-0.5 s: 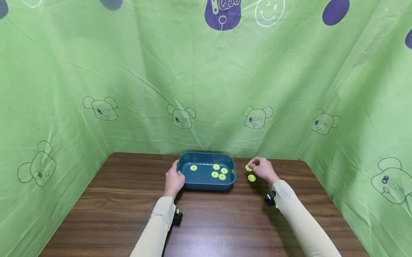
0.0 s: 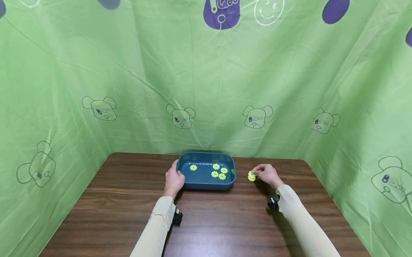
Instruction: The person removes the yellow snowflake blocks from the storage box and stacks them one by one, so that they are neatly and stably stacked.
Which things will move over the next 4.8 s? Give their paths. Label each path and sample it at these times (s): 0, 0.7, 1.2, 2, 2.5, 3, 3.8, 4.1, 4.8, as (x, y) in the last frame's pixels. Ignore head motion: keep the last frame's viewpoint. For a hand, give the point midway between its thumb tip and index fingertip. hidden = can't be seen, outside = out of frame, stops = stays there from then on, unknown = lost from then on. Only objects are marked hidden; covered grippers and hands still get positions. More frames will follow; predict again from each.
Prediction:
right hand: (253, 173) (253, 177) (253, 177) (253, 176) (239, 160) (204, 156) (190, 169) stops

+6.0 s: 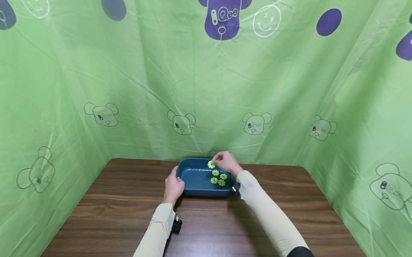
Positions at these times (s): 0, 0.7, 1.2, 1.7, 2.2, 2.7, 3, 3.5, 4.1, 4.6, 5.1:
yellow snowflake block: (211, 164) (248, 174) (251, 180) stops
right hand: (211, 164) (251, 173) (254, 180) (254, 182) (254, 183) (254, 183) (253, 180) (235, 164) (212, 168) (216, 174) (212, 174)

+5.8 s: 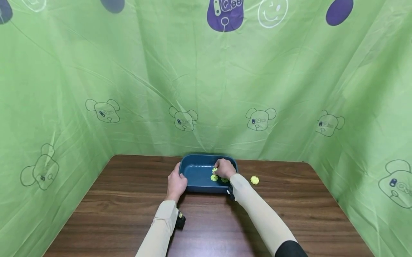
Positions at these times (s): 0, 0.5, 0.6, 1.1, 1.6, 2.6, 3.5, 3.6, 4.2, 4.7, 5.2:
yellow snowflake block: (215, 171) (213, 172) (214, 172) (213, 173) (219, 160) (254, 173) (255, 179) stops
right hand: (213, 172) (212, 173) (212, 173) (212, 172) (219, 159) (255, 172) (258, 179) (257, 180) (255, 183) (254, 173) (232, 158)

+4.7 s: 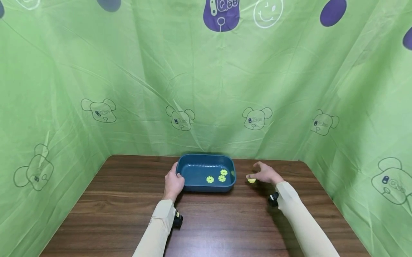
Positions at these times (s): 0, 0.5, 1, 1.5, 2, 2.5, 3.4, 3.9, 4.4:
yellow snowflake block: (210, 179) (210, 179) (210, 179) (210, 179) (209, 180) (208, 179) (216, 164) (246, 161) (252, 173)
right hand: (250, 172) (229, 157) (208, 173) (209, 181) (209, 182) (210, 182) (217, 165) (247, 160) (254, 174)

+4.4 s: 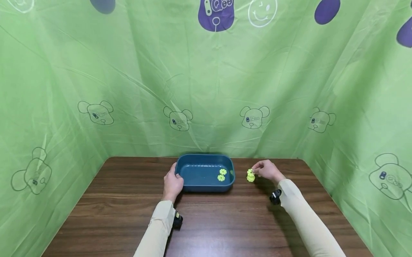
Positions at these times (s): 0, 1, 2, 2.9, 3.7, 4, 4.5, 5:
yellow snowflake block: (223, 171) (223, 171) (223, 171) (223, 171) (216, 172) (214, 172) stops
right hand: (252, 172) (251, 179) (248, 170) (218, 165) (217, 173) stops

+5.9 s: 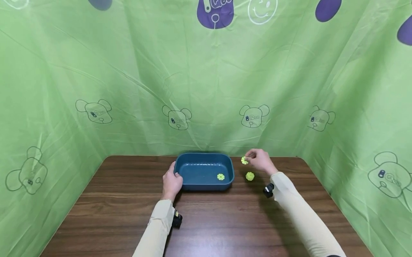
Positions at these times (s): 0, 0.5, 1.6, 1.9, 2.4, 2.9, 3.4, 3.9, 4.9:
yellow snowflake block: (245, 160) (251, 170) (249, 174) stops
right hand: (245, 159) (252, 169) (252, 175) (252, 175) (251, 173) (239, 161) (218, 160) (214, 172) (217, 177)

